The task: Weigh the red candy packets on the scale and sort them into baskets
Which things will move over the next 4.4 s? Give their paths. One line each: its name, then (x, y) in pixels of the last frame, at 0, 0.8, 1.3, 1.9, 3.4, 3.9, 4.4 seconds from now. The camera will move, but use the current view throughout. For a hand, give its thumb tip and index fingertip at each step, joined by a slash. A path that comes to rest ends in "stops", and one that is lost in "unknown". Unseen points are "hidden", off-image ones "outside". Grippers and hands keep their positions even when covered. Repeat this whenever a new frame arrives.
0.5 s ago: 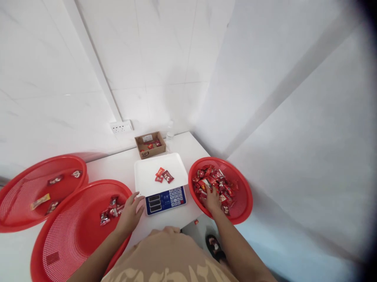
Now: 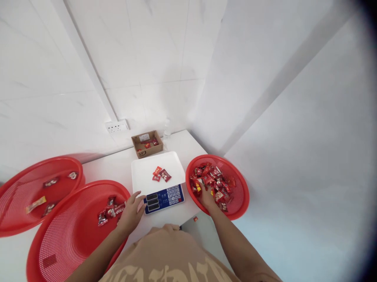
handful of red and yellow candy packets: (197, 186) (170, 172) (165, 173) stops
left hand: (144, 203)/(146, 198) (138, 205)/(141, 200) (138, 209)/(141, 203) (133, 210)/(134, 201) unknown
right hand: (199, 195)/(200, 182) (176, 177)/(174, 169) (174, 172)/(172, 176) (183, 184)/(181, 180) (184, 191)/(183, 184) stops

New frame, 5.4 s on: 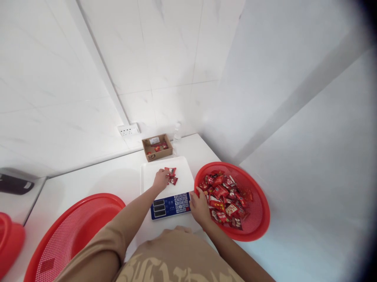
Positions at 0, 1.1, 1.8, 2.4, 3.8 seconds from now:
handful of red and yellow candy packets: (170, 175) hidden (82, 232) stops
dark red candy packet: hidden (171, 179) (171, 179) (171, 179) (144, 193)
tiny red candy packet: hidden (154, 189) (154, 189) (157, 188) (135, 184)
right hand: (193, 201)/(190, 193) (193, 201)/(190, 194) (193, 201)/(190, 194) (185, 195)/(183, 186) (168, 200)/(166, 195)

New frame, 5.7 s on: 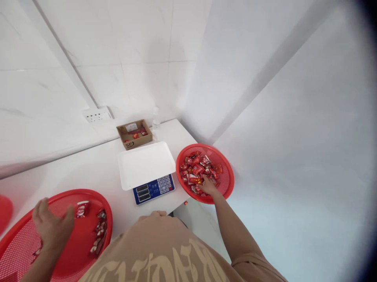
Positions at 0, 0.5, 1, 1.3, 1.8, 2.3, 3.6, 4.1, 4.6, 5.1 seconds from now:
red candy packet with cream label: hidden (205, 179) (172, 164) (148, 165) stops
small red candy packet: hidden hidden hidden (165, 172) (158, 166) stops
plain red square packet: hidden hidden hidden hidden hidden hidden (165, 174) (151, 157) stops

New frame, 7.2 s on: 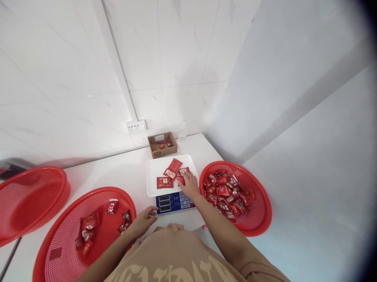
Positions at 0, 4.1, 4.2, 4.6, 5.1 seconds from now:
smaller red plastic basket: (29, 204) hidden hidden (113, 180) (113, 180)
red and white patterned candy packet: hidden (180, 180) (180, 181) (181, 180) (137, 185)
right hand: (179, 181)/(180, 173) (188, 187)/(187, 180) (184, 185)/(184, 178) (180, 180)/(180, 175) (166, 187)/(163, 177)

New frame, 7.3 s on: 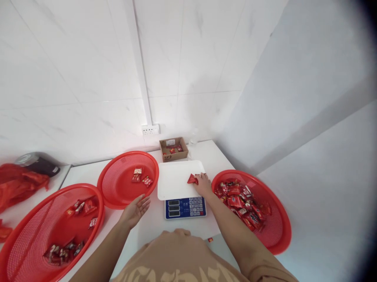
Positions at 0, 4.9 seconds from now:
plain red square packet: (192, 179) (124, 189)
dark red candy packet with white label: (199, 175) (121, 174)

